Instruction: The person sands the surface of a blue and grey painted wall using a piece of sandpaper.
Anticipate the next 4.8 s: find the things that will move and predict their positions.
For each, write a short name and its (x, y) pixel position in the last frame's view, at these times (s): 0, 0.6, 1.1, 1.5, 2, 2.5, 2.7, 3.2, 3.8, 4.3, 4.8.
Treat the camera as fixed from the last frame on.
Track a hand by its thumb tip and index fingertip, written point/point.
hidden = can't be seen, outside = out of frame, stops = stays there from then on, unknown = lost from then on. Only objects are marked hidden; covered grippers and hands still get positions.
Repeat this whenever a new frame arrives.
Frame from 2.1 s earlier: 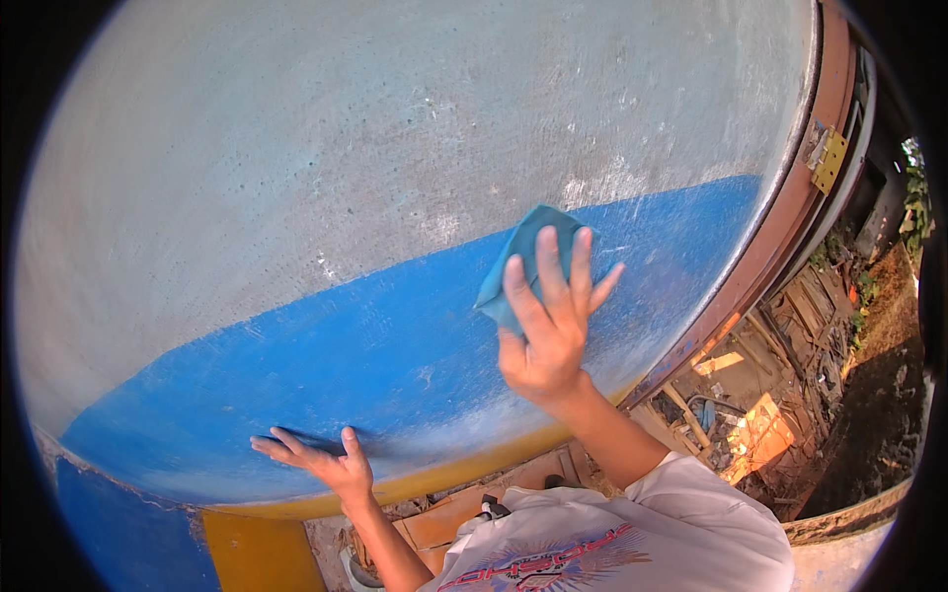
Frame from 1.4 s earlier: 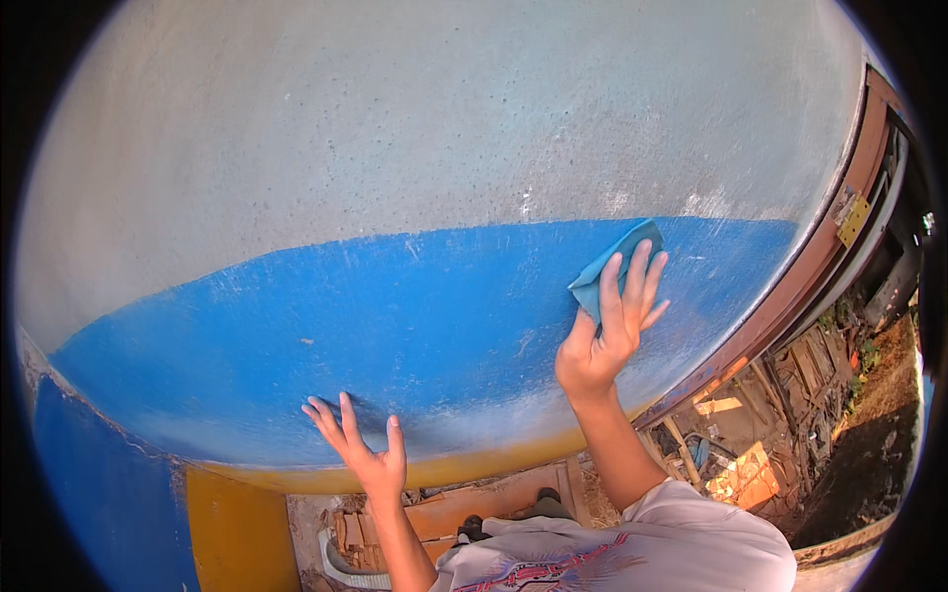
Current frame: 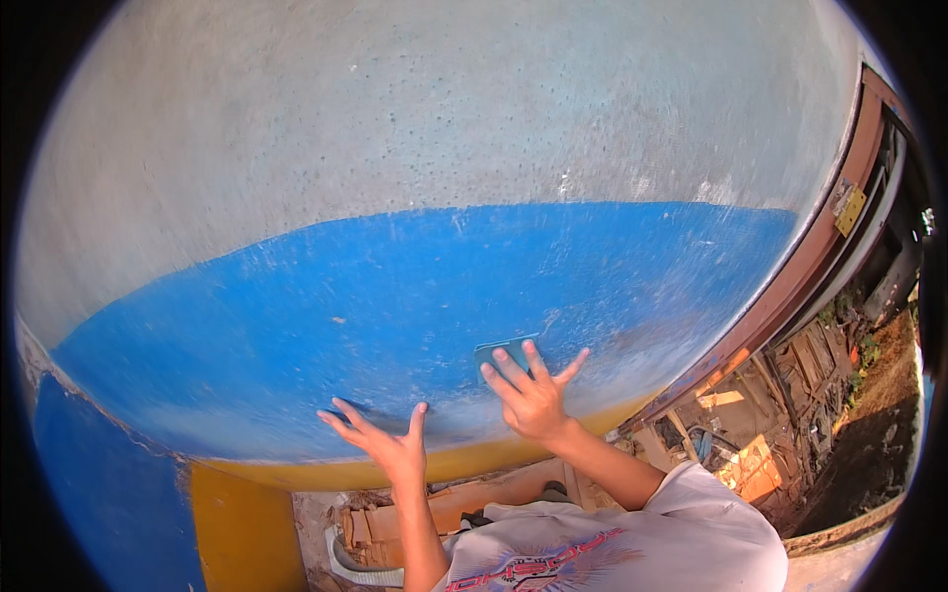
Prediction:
folded teal sandpaper: (508, 364) (612, 292) (596, 273) (629, 270) (620, 339) (666, 332) (658, 302) (681, 321) (748, 241) (717, 289) (728, 298)
left hand: (419, 408)/(332, 401) (413, 422)/(347, 409) (476, 417)/(414, 402) (517, 400)/(450, 378) (506, 401)/(442, 380) (501, 395)/(439, 381) (509, 389)/(443, 383) (493, 388)/(432, 386) (541, 361)/(473, 375) (542, 360)/(475, 369) unknown
right hand: (507, 372)/(477, 357) (581, 327)/(572, 293) (585, 318)/(570, 283) (610, 315)/(607, 278) (618, 351)/(611, 325) (653, 341)/(661, 314) (652, 329)/(651, 304) (669, 329)/(673, 304) (730, 270)/(734, 241) (712, 304)/(714, 276) (721, 308)/(722, 283)

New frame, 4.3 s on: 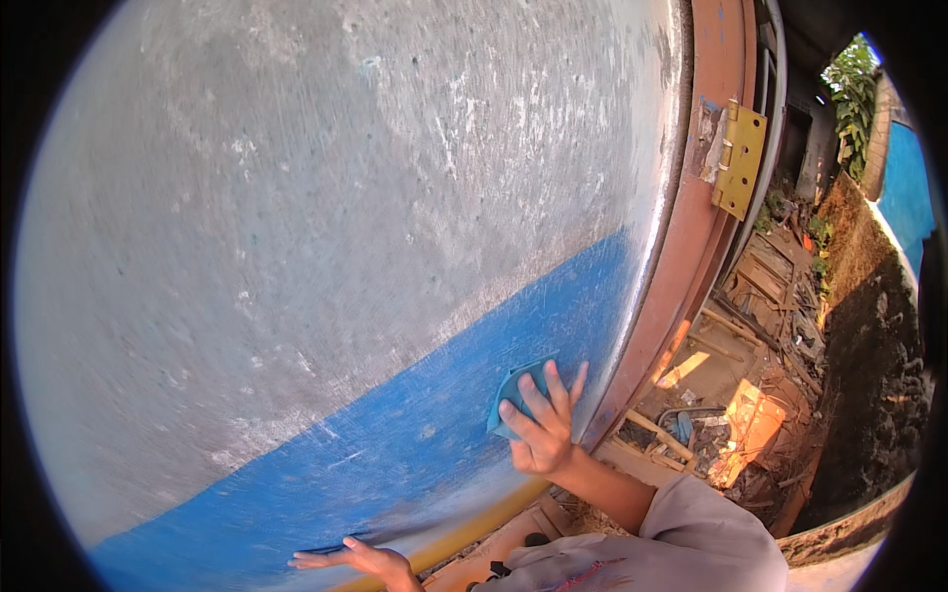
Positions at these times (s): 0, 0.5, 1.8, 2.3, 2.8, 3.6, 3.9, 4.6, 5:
folded teal sandpaper: (521, 398) (559, 388) (557, 301) (479, 376) (475, 442) (462, 471) (462, 418) (436, 407) (353, 433)
right hand: (522, 419)/(507, 387) (550, 406)/(543, 372) (537, 359)/(531, 311) (482, 420)/(463, 378) (469, 456)/(458, 419) (458, 486)/(451, 452) (449, 467)/(440, 423) (411, 464)/(387, 426) (370, 475)/(329, 455)

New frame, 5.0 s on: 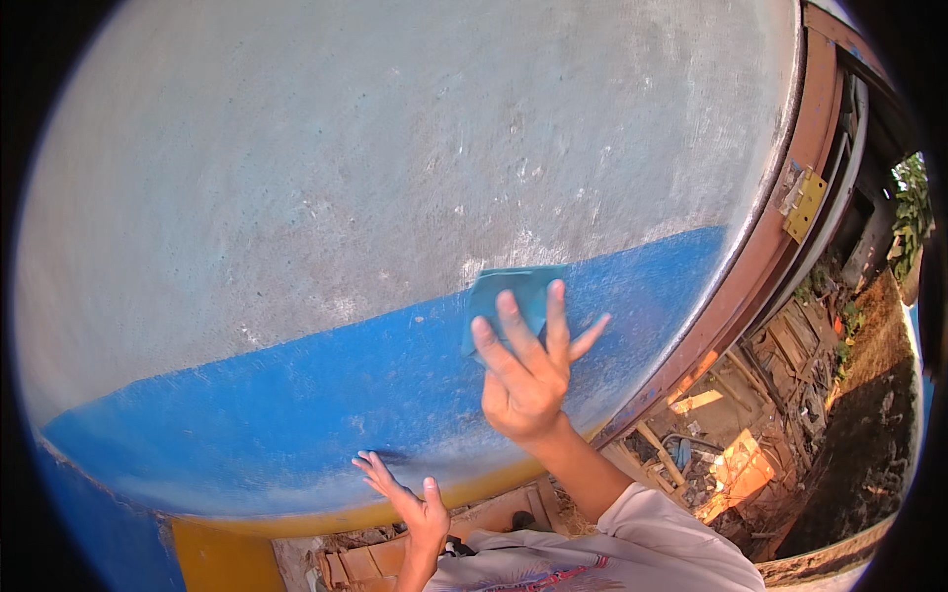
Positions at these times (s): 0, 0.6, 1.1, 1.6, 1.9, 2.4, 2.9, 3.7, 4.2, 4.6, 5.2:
folded teal sandpaper: (514, 314) (498, 379) (440, 340) (420, 341) (430, 343) (411, 337) (391, 386) (453, 332) (507, 376) (478, 323) (435, 406)
left hand: (431, 474)/(369, 453) (486, 461)/(469, 420) (503, 412)/(453, 350) (461, 374)/(429, 339) (482, 358)/(434, 331) (452, 365)/(409, 334) (421, 409)/(370, 380) (450, 375)/(433, 332) (510, 395)/(507, 361) (483, 361)/(477, 317) (453, 412)/(426, 387)
right hand: (508, 361)/(488, 328) (489, 401)/(464, 392) (493, 364)/(477, 358) (487, 355)/(465, 338) (513, 358)/(492, 335) (617, 344)/(629, 302) unknown

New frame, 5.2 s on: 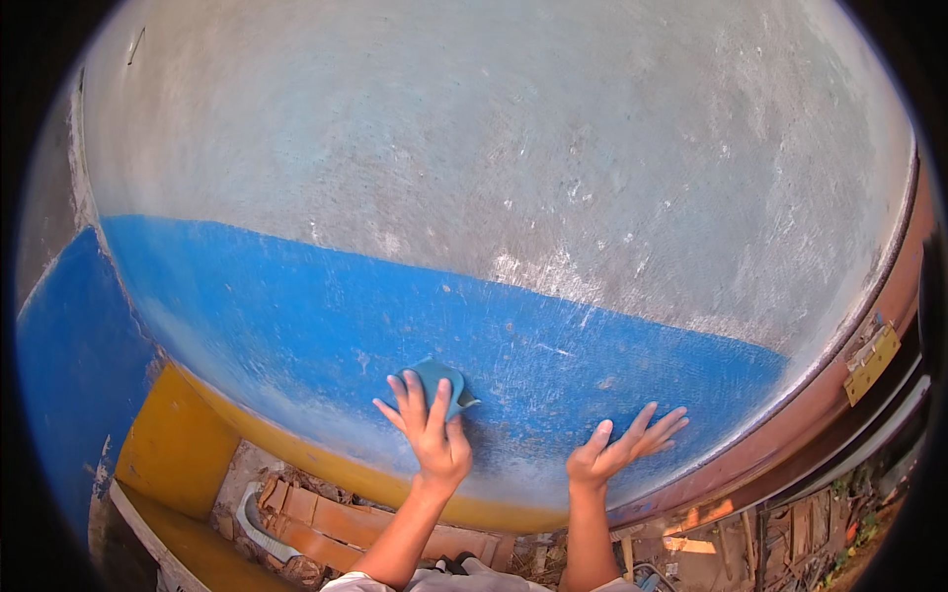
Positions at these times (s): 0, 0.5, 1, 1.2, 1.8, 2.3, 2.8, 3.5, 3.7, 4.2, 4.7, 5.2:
folded teal sandpaper: (438, 391) (363, 347) (329, 328) (408, 397) (291, 333) (306, 281) (295, 283) (260, 298) (331, 311) (275, 317) (244, 299) (241, 291)
left hand: (450, 405)/(440, 371) (406, 371)/(394, 336) (361, 355)/(344, 322) (410, 411)/(412, 384) (327, 356)/(317, 325) (317, 322)/(311, 286) (301, 322)/(301, 286) (284, 321)/(277, 289) (308, 332)/(313, 303) (282, 334)/(281, 304) (266, 319)/(257, 287) (257, 315)/(248, 285)
right hand: (609, 425)/(654, 400) (611, 424)/(657, 402) (614, 424)/(664, 405) (619, 425)/(666, 406) (504, 415)/(549, 394) (498, 411)/(552, 396) (486, 413)/(540, 397) (468, 412)/(513, 399) unknown

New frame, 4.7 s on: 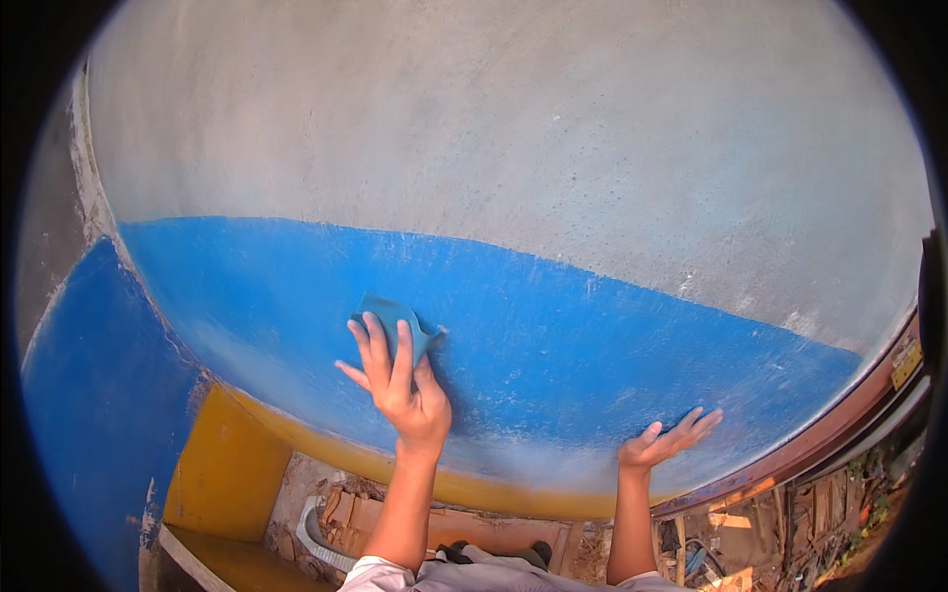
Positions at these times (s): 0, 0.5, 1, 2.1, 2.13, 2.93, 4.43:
folded teal sandpaper: (400, 332) (385, 319) (415, 307) (375, 280) (369, 259) (375, 254) (463, 372)
left hand: (434, 353)/(426, 316) (412, 348)/(400, 311) (422, 337)/(416, 298) (388, 317)/(383, 274) (385, 311)/(381, 265) (398, 310)/(398, 260) (458, 383)/(479, 362)

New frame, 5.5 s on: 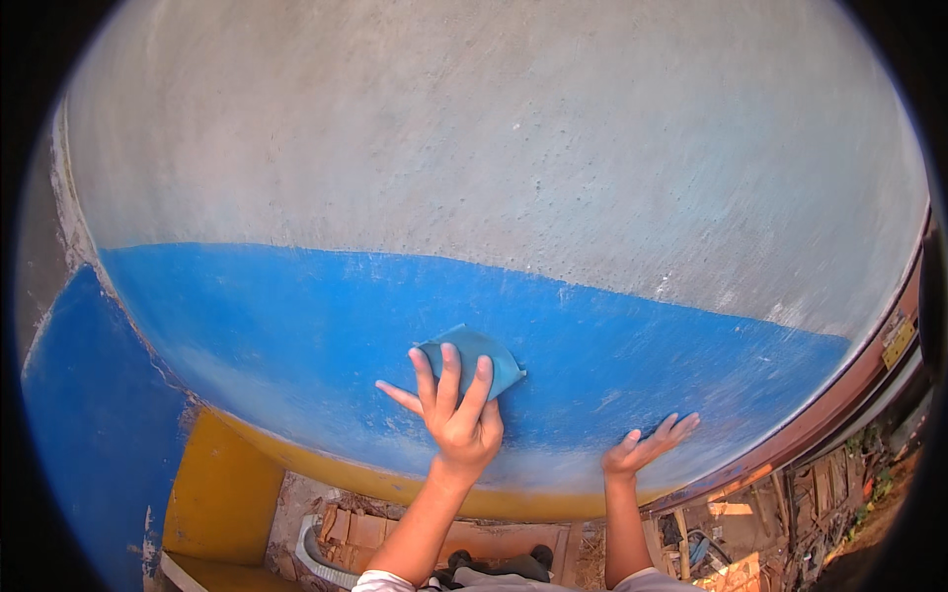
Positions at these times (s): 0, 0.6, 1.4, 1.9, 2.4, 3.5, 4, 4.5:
folded teal sandpaper: (470, 364) (501, 393) (632, 343) (635, 385) (593, 419) (680, 342) (729, 349) (739, 381)
left hand: (478, 398)/(490, 363) (500, 402)/(512, 371) (601, 377)/(627, 344) (624, 397)/(653, 366) (602, 424)/(617, 400) (679, 383)/(690, 352) (709, 382)/(738, 354) (715, 409)/(744, 386)

